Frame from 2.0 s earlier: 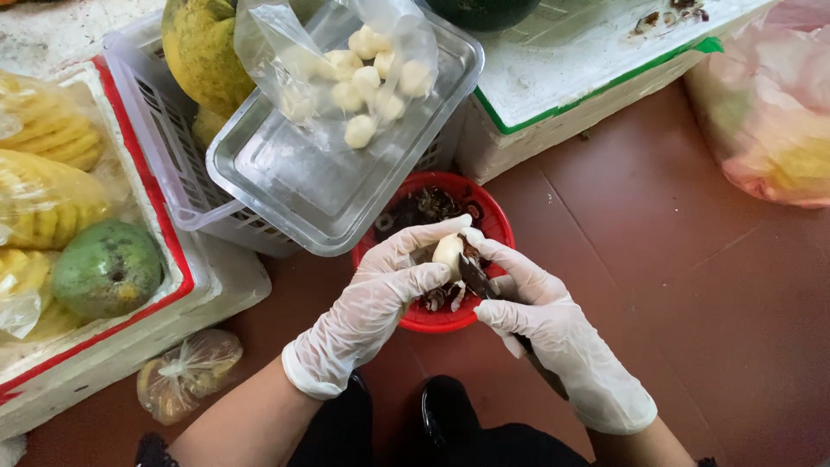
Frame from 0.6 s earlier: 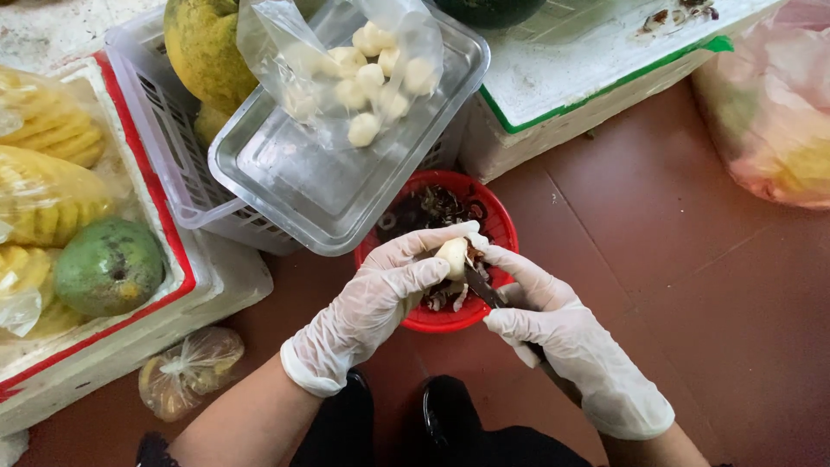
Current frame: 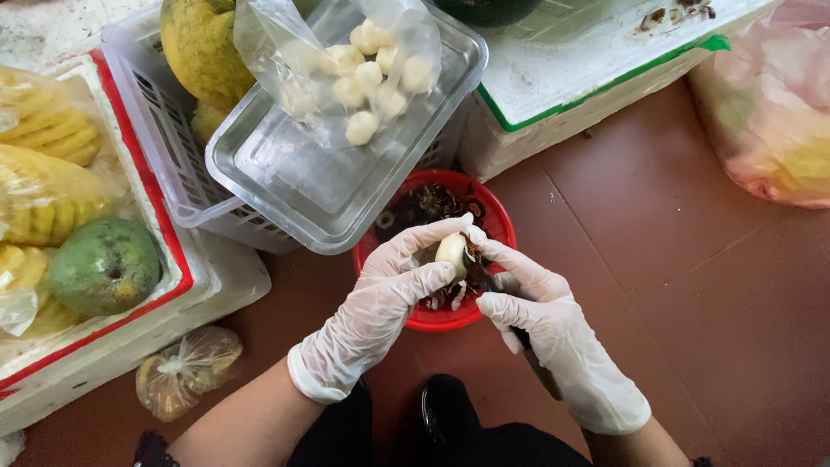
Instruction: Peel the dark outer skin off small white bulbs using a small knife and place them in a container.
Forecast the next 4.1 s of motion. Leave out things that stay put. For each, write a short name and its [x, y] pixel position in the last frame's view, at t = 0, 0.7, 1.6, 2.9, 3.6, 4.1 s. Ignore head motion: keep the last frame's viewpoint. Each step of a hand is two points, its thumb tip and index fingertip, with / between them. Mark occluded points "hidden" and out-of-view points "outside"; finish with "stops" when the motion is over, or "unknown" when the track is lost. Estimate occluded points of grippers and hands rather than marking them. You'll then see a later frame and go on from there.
left hand: [450, 267]/[461, 222] [440, 270]/[467, 229] [437, 263]/[465, 230] [456, 288]/[470, 231] [456, 272]/[461, 230] [456, 269]/[457, 228]
right hand: [480, 300]/[472, 236] [501, 301]/[477, 249] [484, 306]/[464, 245] [475, 316]/[478, 243] [517, 301]/[501, 222] [473, 316]/[469, 240]

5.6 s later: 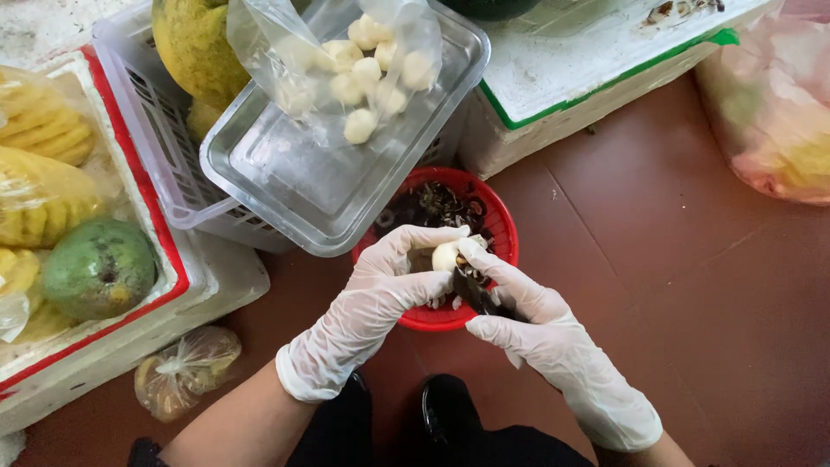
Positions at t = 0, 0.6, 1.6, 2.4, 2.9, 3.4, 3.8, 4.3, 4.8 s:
small dark knife: [511, 332] [504, 335] [516, 330] [507, 331] [527, 330] [520, 328] [515, 326] [515, 329] [543, 320]
left hand: [453, 280]/[461, 234] [452, 273]/[447, 225] [446, 268]/[458, 223] [447, 274]/[448, 228] [449, 270]/[452, 223] [438, 254]/[458, 218] [443, 254]/[456, 219] [440, 258]/[454, 224] [430, 248]/[453, 214]
right hand: [474, 324]/[472, 246] [466, 309]/[454, 243] [483, 319]/[472, 241] [471, 309]/[460, 244] [496, 299]/[480, 237] [485, 319]/[474, 243] [480, 323]/[469, 250] [478, 310]/[467, 249] [539, 292]/[500, 224]

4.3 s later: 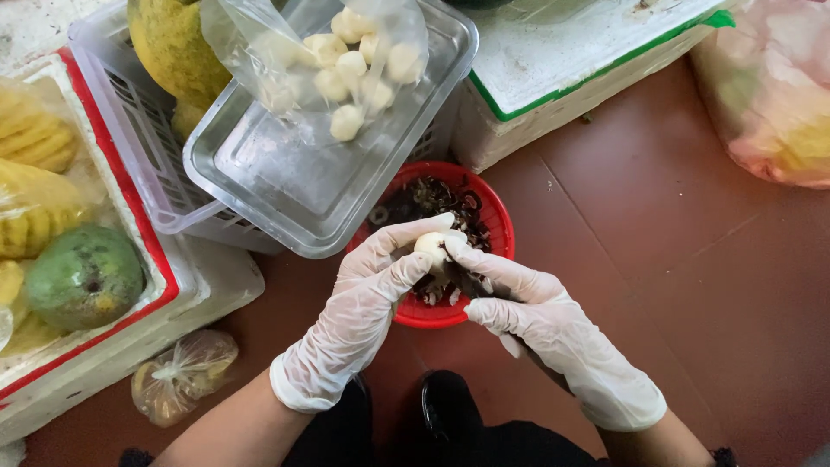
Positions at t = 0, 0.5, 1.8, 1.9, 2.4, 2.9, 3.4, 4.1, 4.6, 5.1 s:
small dark knife: [508, 327] [535, 320] [519, 326] [510, 326] [507, 320] [507, 313] [531, 324] [511, 311] [537, 325] [519, 346]
peeled white water chestnut: [432, 249] [438, 245] [443, 252] [440, 250] [437, 253] [436, 250] [437, 253] [435, 249] [431, 248] [377, 159]
left hand: [428, 258]/[442, 222] [417, 248]/[441, 212] [424, 250]/[447, 213] [428, 254]/[449, 224] [431, 254]/[455, 230] [435, 252]/[452, 227] [432, 261]/[451, 223] [436, 259]/[440, 228] [407, 241]/[440, 207] [340, 151]/[342, 104]
right hand: [469, 309]/[458, 247] [530, 291]/[489, 221] [482, 306]/[485, 218] [471, 318]/[469, 236] [470, 315]/[461, 246] [470, 304]/[460, 238] [498, 292]/[497, 214] [469, 309]/[461, 241] [509, 283]/[484, 232] [483, 306]/[479, 264]

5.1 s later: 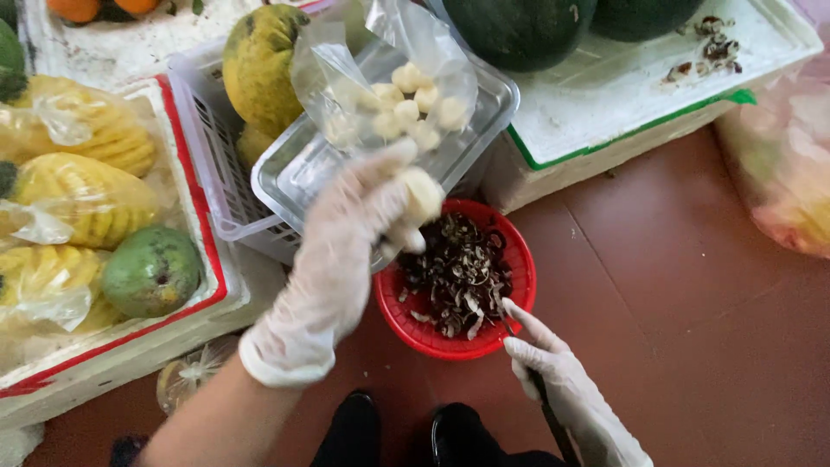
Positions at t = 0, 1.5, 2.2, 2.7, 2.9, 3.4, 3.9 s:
small dark knife: [538, 384] [504, 370] [533, 334] [533, 368] [541, 356] [550, 334] [565, 332]
peeled white water chestnut: [419, 195] [405, 88] stops
left hand: [407, 187]/[409, 149] [385, 263]/[393, 264] [414, 305]/[423, 299] [435, 306]/[442, 303] [442, 307]/[437, 309] [399, 271]/[395, 268] [446, 280]/[456, 271]
right hand: [506, 341]/[504, 301] [483, 323]/[474, 300] [490, 275]/[491, 264] [494, 317]/[492, 301] [510, 296]/[521, 277] [536, 285]/[559, 273] [553, 277]/[579, 260]

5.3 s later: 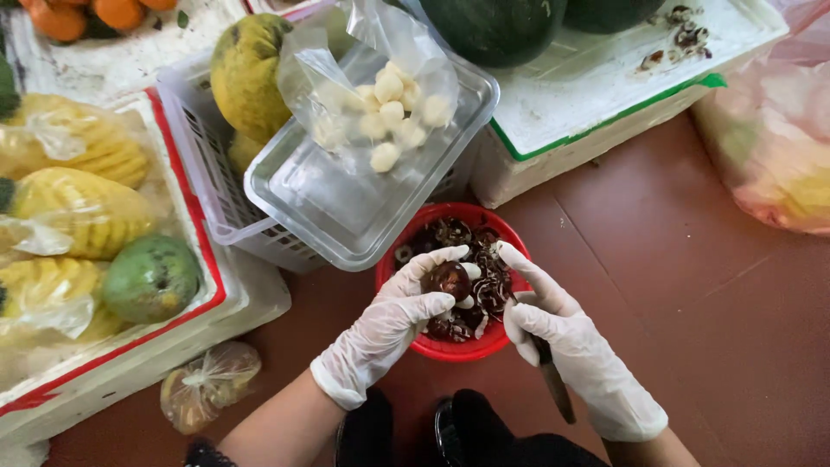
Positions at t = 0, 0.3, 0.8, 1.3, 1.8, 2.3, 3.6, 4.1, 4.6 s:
small dark knife: [538, 348] [560, 395] [553, 408] [515, 399] [482, 376] [490, 368] [493, 365] [487, 354] [503, 361]
dark-skinned water chestnut: [450, 280] [449, 286] [431, 273] [427, 277] [421, 290] [432, 291] stops
left hand: [453, 301]/[463, 251] [452, 320]/[462, 248] [401, 261]/[467, 267] [397, 269]/[442, 255] [403, 269]/[437, 259] [414, 288]/[440, 276] [427, 298]/[448, 277] [423, 298]/[444, 275] [434, 312]/[433, 266]
right hand: [514, 308]/[498, 249] [532, 357]/[513, 269] [519, 362]/[512, 273] [473, 371]/[462, 290] [453, 364]/[447, 290] [458, 362]/[452, 280] [469, 363]/[462, 278] [463, 359]/[456, 288] [462, 346]/[452, 273]

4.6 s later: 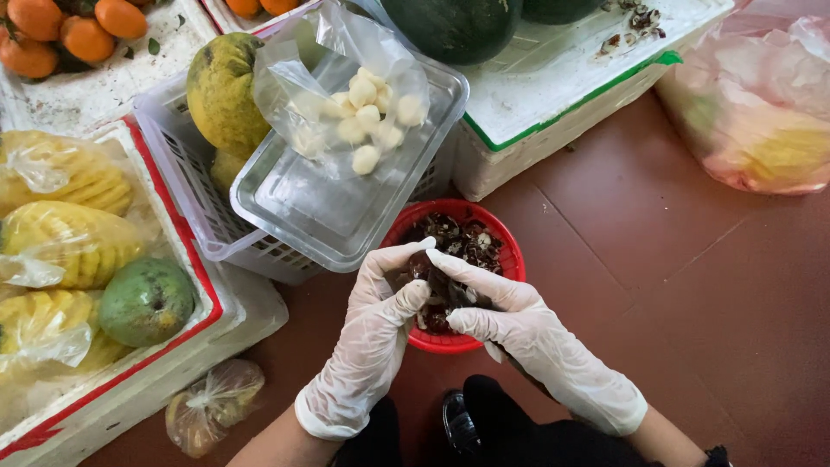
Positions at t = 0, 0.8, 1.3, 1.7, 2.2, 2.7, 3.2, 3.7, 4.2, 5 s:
small dark knife: [493, 330] [531, 339] [501, 337] [506, 334] [501, 323] [509, 329] [509, 330] [506, 313] [502, 302] [508, 306]
dark-skinned water chestnut: [423, 271] [431, 269] [430, 266] [435, 270] [436, 263] [441, 259] stops
left hand: [422, 289]/[418, 247] [410, 270]/[431, 235] [414, 275]/[439, 236] [421, 278]/[441, 240] [429, 279]/[436, 236] [436, 279]/[438, 232] [425, 265]/[437, 216] [434, 273]/[443, 228] stops
right hand: [453, 319]/[437, 252] [487, 295]/[461, 261] [467, 338]/[453, 261] [469, 335]/[450, 266] [464, 320]/[452, 258] [475, 305]/[453, 257] [479, 323]/[470, 233] [475, 317]/[461, 258] [470, 308]/[462, 250] [478, 311]/[468, 249]

